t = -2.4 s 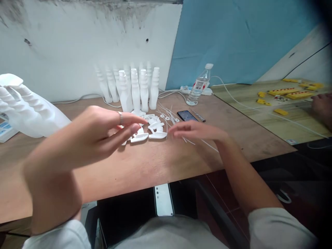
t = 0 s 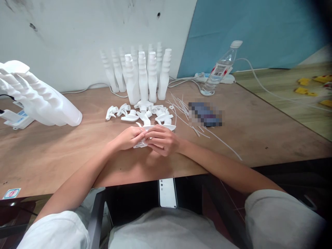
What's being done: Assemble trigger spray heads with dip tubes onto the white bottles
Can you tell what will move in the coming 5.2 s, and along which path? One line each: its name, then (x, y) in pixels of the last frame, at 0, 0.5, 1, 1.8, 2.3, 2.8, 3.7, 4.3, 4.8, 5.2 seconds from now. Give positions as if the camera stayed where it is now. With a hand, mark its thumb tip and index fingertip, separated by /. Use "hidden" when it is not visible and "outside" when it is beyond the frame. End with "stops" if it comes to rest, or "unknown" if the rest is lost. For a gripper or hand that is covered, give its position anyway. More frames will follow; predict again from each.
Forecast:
white trigger spray head: (144, 138) (142, 136) (145, 137) (145, 137) (145, 137) (147, 135) (148, 137) stops
thin white dip tube: hidden hidden hidden hidden hidden hidden hidden (193, 122) (202, 67) (171, 90)
left hand: (147, 133)/(143, 142) (146, 138)/(148, 130) (147, 139)/(149, 134) (149, 141)/(148, 136) (148, 141)/(148, 136) (148, 139)/(147, 134) (148, 140)/(151, 136) (149, 140)/(151, 130) (153, 144)/(156, 136) (152, 142)/(154, 138)
right hand: (149, 144)/(146, 145) (152, 138)/(149, 139) (151, 137)/(149, 135) (150, 137)/(150, 137) (151, 137)/(148, 137) (160, 125)/(155, 124) (197, 100)/(192, 99) (185, 115)/(190, 116) (182, 98)/(183, 103) (155, 130)/(156, 134)

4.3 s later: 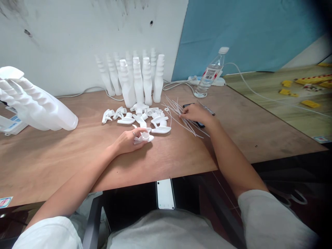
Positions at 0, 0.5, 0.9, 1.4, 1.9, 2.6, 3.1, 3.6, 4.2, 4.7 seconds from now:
white trigger spray head: (145, 138) (147, 140) (146, 138) (146, 138) (145, 138) (145, 139) (158, 138) (155, 141) (180, 53) (159, 38)
white plastic bottle: (127, 85) (127, 85) (127, 85) (127, 85) (127, 85) (127, 85) (127, 85) (112, 80) (138, 86) (146, 106)
thin white dip tube: (188, 123) (192, 72) (164, 93) (156, 100) (147, 113) (148, 110) (143, 80) (139, 93) hidden hidden
left hand: (145, 142)/(147, 133) (149, 146)/(152, 138) (148, 144)/(150, 140) (148, 143)/(151, 138) (148, 144)/(150, 141) (141, 134)/(144, 129) (131, 95)/(124, 89) (107, 89)/(104, 78) (126, 98)/(130, 83) (136, 122)/(140, 111)
right hand: (180, 117)/(184, 118) (175, 101)/(176, 105) (150, 132)/(151, 136) (149, 132)/(148, 135) (147, 135)/(145, 139) (151, 142)/(144, 134) (161, 144)/(154, 129) (159, 146)/(151, 131) (193, 60)/(174, 64) (165, 28)/(150, 64)

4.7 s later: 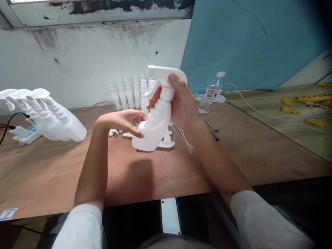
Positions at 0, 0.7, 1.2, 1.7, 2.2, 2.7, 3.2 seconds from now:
white trigger spray head: (166, 77) (143, 104) (140, 110) (138, 112) stops
white plastic bottle: (154, 126) (146, 140) (144, 143) (144, 145) (145, 147) (144, 148) (142, 148)
left hand: (143, 138)/(147, 127) (138, 109)/(141, 91) (139, 111)/(139, 105) (135, 111)/(135, 107) (138, 115)/(134, 113) (137, 113)/(131, 114) (135, 115)/(131, 113)
right hand: (171, 72)/(158, 93) (140, 101)/(137, 119) (140, 125)/(133, 124) (135, 126)/(133, 113) (135, 128)/(134, 111) (132, 128)/(134, 129) (131, 129)/(134, 133)

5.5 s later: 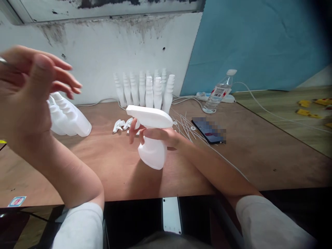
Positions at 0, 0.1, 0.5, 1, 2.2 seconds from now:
white trigger spray head: (149, 118) (148, 117) (110, 113) (57, 93) (48, 90)
white plastic bottle: (153, 149) (152, 149) (127, 146) (84, 120) (78, 120)
right hand: (144, 135)/(133, 129) (144, 136)/(131, 130) (143, 149)/(133, 132) (150, 152)/(143, 152) (152, 150)/(146, 151)

